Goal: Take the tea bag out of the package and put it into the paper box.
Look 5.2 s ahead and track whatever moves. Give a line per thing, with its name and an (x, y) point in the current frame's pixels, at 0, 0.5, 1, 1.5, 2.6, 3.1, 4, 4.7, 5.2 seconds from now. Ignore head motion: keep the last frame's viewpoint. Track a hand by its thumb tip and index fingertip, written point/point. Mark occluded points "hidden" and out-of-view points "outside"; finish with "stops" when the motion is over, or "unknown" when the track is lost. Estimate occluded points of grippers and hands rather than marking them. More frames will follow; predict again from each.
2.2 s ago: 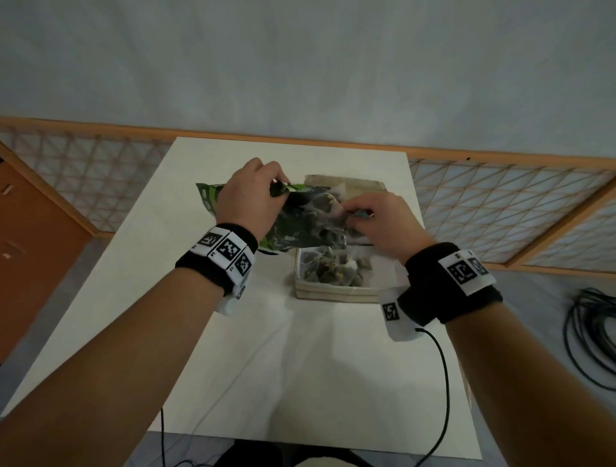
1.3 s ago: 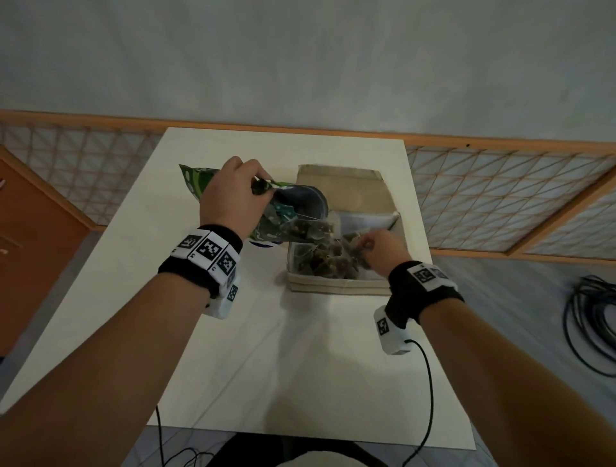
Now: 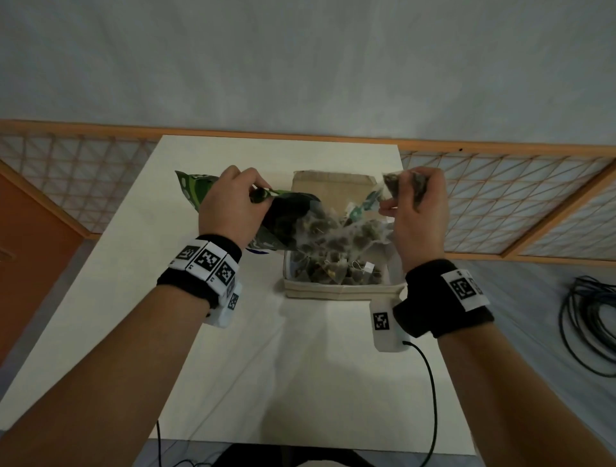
green tea pouch: (258, 209) (258, 210) (256, 208) (252, 208) (258, 211) (253, 208) (240, 215) (228, 134) (239, 138)
tangled bunch of mesh tea bags: (371, 214) (345, 250) (335, 237) (348, 240) (344, 255) hidden hidden hidden hidden
left hand: (272, 192)/(265, 189) (272, 192)/(265, 188) (270, 190)/(262, 185) (269, 192)/(261, 187) (272, 194)/(265, 188) (257, 213)/(229, 175) (249, 262)/(245, 233) (237, 175)/(214, 155) (253, 208)/(228, 165)
right hand: (408, 172)/(408, 174) (354, 252)/(355, 237) (337, 230)/(338, 223) (359, 232)/(359, 212) (371, 205)/(358, 191) (276, 181)/(270, 180) (260, 186)/(248, 168) (274, 146)/(251, 114) (285, 140)/(267, 114)

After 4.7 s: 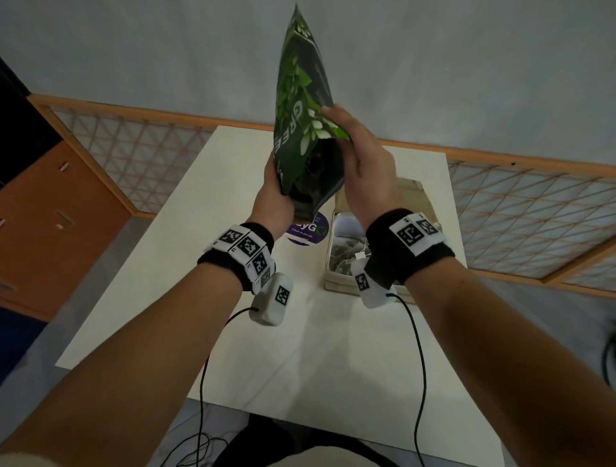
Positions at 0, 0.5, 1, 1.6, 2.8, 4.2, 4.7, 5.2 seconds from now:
green tea pouch: (304, 125) (311, 130) (296, 127) (292, 129) (287, 134) (302, 147) (312, 150) (308, 153)
handful of mesh tea bags: hidden hidden hidden hidden hidden (400, 230) (383, 242) (393, 214)
left hand: (307, 163)/(282, 145) (312, 197)/(292, 155) (278, 123)/(330, 152) (302, 143)/(324, 160) (283, 135)/(314, 146) (301, 146)/(331, 155) (309, 149)/(335, 158) (309, 154)/(334, 162)
right hand: (347, 139)/(330, 108) (356, 134)/(342, 109) (350, 142)/(330, 123) (350, 173)/(353, 164) (306, 196)/(294, 161) (410, 232)/(400, 227) (383, 241)/(382, 228) (394, 197)/(395, 204)

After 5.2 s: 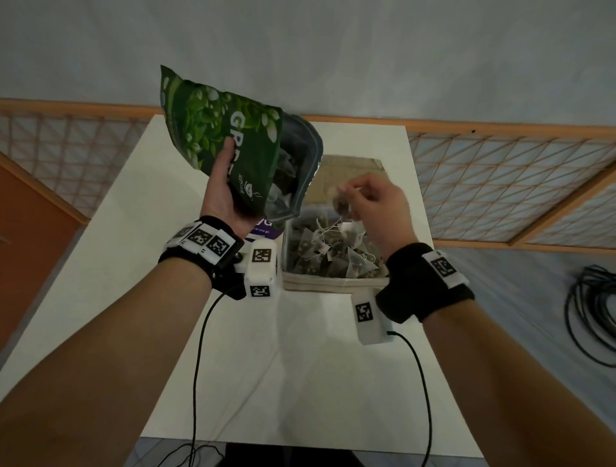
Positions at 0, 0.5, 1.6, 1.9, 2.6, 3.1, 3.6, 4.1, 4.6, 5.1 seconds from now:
green tea pouch: (239, 141) (244, 140) (247, 132) (239, 137) (248, 137) (245, 136) (238, 136) (250, 101) (260, 137) (266, 131)
handful of mesh tea bags: (343, 204) (357, 231) hidden hidden hidden hidden hidden hidden hidden hidden
mesh tea bag: hidden hidden (340, 167) (388, 199) (299, 184) (313, 199) (365, 238) hidden hidden hidden
left hand: (238, 141)/(272, 148) (232, 138)/(273, 146) (240, 130)/(279, 138) (229, 137)/(267, 144) (238, 139)/(280, 146) (232, 133)/(274, 143) (220, 130)/(264, 140) (247, 112)/(281, 118) (259, 139)/(291, 153) (260, 135)/(291, 146)
right hand: (342, 184)/(343, 192) (346, 215)/(352, 214) (321, 166)/(319, 154) (370, 197)/(371, 188) (292, 181)/(287, 155) (299, 201)/(298, 191) (354, 239)/(358, 229) (338, 156)/(330, 121) (331, 171)/(329, 152) (291, 205)/(288, 152)

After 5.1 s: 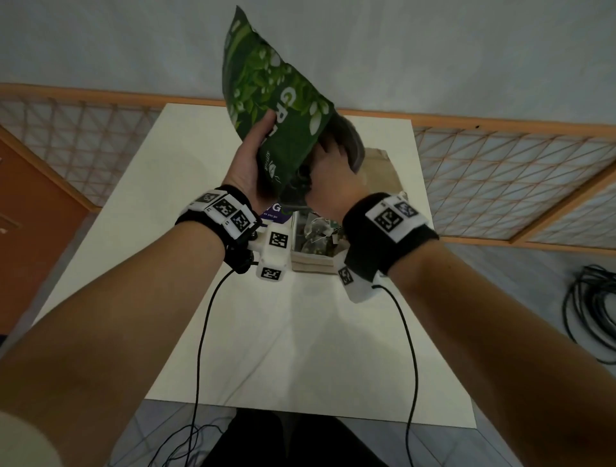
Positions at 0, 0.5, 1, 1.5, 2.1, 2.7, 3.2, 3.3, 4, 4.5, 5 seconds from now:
green tea pouch: (282, 114) (291, 118) (279, 124) (267, 122) (279, 110) (291, 79) (289, 81) (282, 82) (292, 71) (279, 73) (299, 79)
small bunch of mesh tea bags: hidden (307, 181) (350, 158) (367, 204) hidden hidden hidden hidden hidden hidden hidden
left hand: (277, 117)/(304, 130) (286, 122)/(312, 135) (267, 114)/(301, 131) (252, 115)/(286, 130) (257, 99)/(298, 118) (278, 80)/(315, 95) (282, 94)/(325, 116) (279, 97)/(323, 116) (262, 92)/(298, 117) (257, 105)/(292, 118) (277, 112)/(309, 123)
right hand: (303, 184)/(302, 134) (308, 182)/(301, 171) (357, 161)/(349, 139) (382, 208)/(369, 197) (340, 148)/(359, 105) (355, 102)/(347, 38) (342, 130)/(323, 70) (339, 135)/(316, 73) (331, 153)/(341, 132) (343, 132)/(336, 140) (349, 145)/(354, 138)

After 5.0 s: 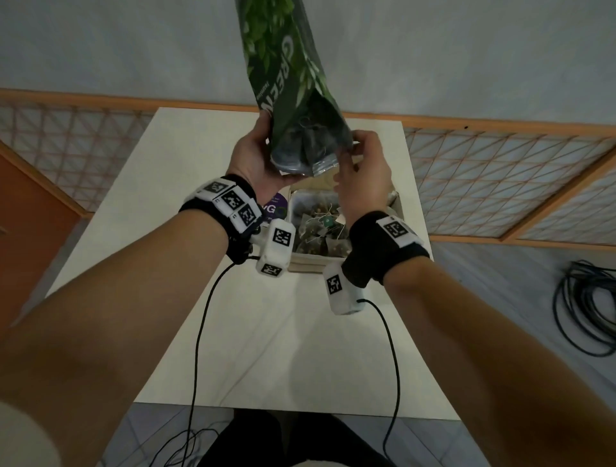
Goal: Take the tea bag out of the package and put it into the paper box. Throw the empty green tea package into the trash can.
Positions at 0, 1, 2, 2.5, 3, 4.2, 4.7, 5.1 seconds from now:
green tea pouch: (291, 82) (284, 79) (258, 74) (287, 71) (284, 79) (275, 93) (266, 142) (205, 142)
left hand: (269, 114)/(302, 125) (271, 119)/(299, 126) (246, 114)/(274, 116) (264, 122)/(286, 127) (258, 123)/(287, 128) (265, 131)/(294, 143) (219, 120)/(195, 114) (139, 117)/(145, 128)
right hand: (341, 146)/(345, 140) (311, 132)/(316, 140) (333, 138)/(333, 133) (277, 133)/(278, 118) (283, 139)/(274, 131) (288, 173)/(298, 156) (333, 128)/(337, 96) (260, 161)/(265, 139)

